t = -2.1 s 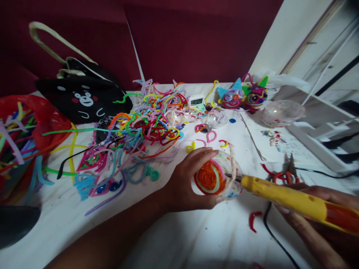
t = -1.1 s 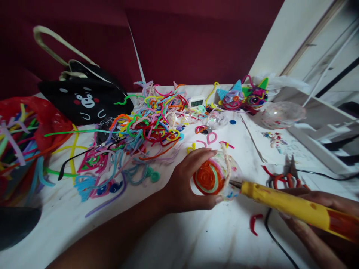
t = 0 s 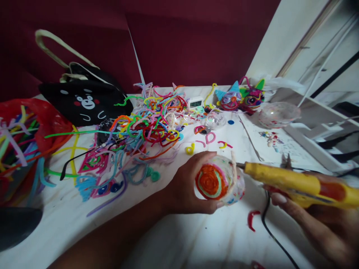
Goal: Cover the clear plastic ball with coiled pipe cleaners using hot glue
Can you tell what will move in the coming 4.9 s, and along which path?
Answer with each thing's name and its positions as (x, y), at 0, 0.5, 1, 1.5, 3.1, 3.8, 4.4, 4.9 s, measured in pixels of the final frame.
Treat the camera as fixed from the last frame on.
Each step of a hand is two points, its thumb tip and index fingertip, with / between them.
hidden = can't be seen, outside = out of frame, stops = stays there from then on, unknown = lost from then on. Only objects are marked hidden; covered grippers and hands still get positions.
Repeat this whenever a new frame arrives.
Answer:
clear plastic ball with orange pipe cleaner coil: (220, 181) (208, 170) (209, 173) (208, 175) (201, 192) stops
yellow hot glue gun: hidden (258, 174) (271, 185) stops
left hand: (220, 205)/(218, 156) (211, 192)/(205, 152) (208, 191)/(210, 156) (207, 190)/(211, 159) (198, 212)/(205, 174) unknown

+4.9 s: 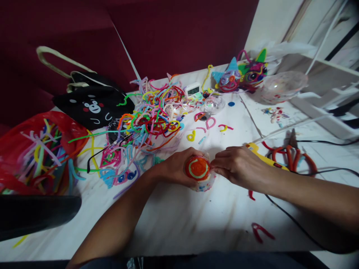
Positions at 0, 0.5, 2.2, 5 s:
right hand: (212, 168)/(211, 171) (214, 169)/(213, 173) (214, 166)/(210, 170) (204, 170)/(191, 170)

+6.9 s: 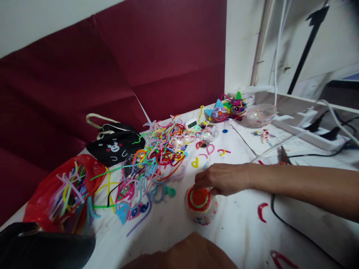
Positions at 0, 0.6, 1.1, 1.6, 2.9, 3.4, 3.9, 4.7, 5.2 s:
clear plastic ball with orange pipe cleaner coil: (201, 204) (199, 202) (202, 203) (205, 201) (208, 192) (209, 191) (208, 191) (199, 186) (199, 186)
yellow hot glue gun: (251, 163) (251, 163) (251, 163) (251, 163) (251, 163) (251, 163) (251, 163) (251, 163) (250, 175)
right hand: (211, 197)/(198, 194) (206, 194)/(187, 195) (210, 196)/(195, 196) (217, 202)/(202, 195) (217, 194)/(202, 187) (216, 192)/(205, 187) (216, 190)/(204, 186) (287, 184)/(272, 177) (265, 184)/(262, 178)

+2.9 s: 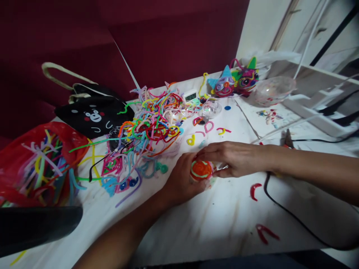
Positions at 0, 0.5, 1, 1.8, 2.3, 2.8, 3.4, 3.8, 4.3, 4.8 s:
clear plastic ball with orange pipe cleaner coil: (203, 172) (203, 171) (203, 170) (194, 165) (193, 166) (193, 165) (197, 162) (197, 159) (198, 166) (195, 166)
yellow hot glue gun: (276, 173) (276, 173) (276, 173) (276, 173) (249, 157) (261, 142) (281, 116) (249, 147) (249, 154) (249, 154)
V-shaped red pipe cleaner: (264, 232) (264, 232) (264, 232) (264, 232) (264, 232) (264, 232) (264, 232) (264, 232) (264, 232) (251, 203)
left hand: (207, 181)/(203, 157) (204, 180)/(201, 157) (208, 179)/(200, 159) (196, 170)/(186, 147) (194, 169)/(185, 147) (193, 169)/(185, 146) (196, 166)/(187, 142) (196, 163)/(190, 140) (197, 172)/(192, 146) (194, 171)/(187, 146)
right hand: (212, 175)/(197, 167) (212, 172)/(200, 167) (212, 170)/(199, 166) (290, 169)/(274, 161) (263, 166)/(259, 160) unknown

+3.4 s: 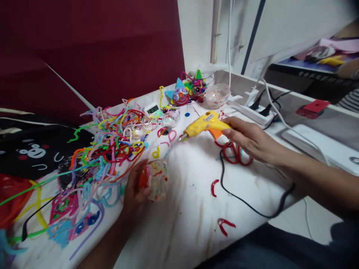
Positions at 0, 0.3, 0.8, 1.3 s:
yellow hot glue gun: (208, 125) (202, 152) (203, 158) (203, 158)
short curved red pipe cleaner: (213, 187) (213, 187) (213, 196) hidden
V-shaped red pipe cleaner: (224, 225) (224, 225) (224, 225) (209, 205)
left hand: (151, 185)/(145, 161) (151, 182)/(146, 159) (151, 191)/(146, 165) (148, 192)/(143, 166)
right hand: (225, 132)/(219, 133) (214, 156)/(209, 151) (214, 191)/(216, 195) (211, 192)/(203, 199)

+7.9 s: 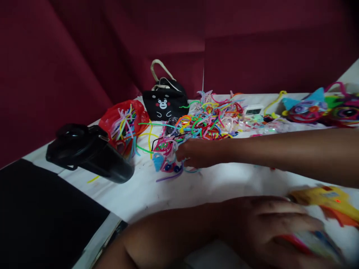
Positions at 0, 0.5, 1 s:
clear plastic ball with orange pipe cleaner coil: (311, 247) (320, 251) (318, 257)
right hand: (188, 163)/(182, 165) (173, 172)/(169, 165) unknown

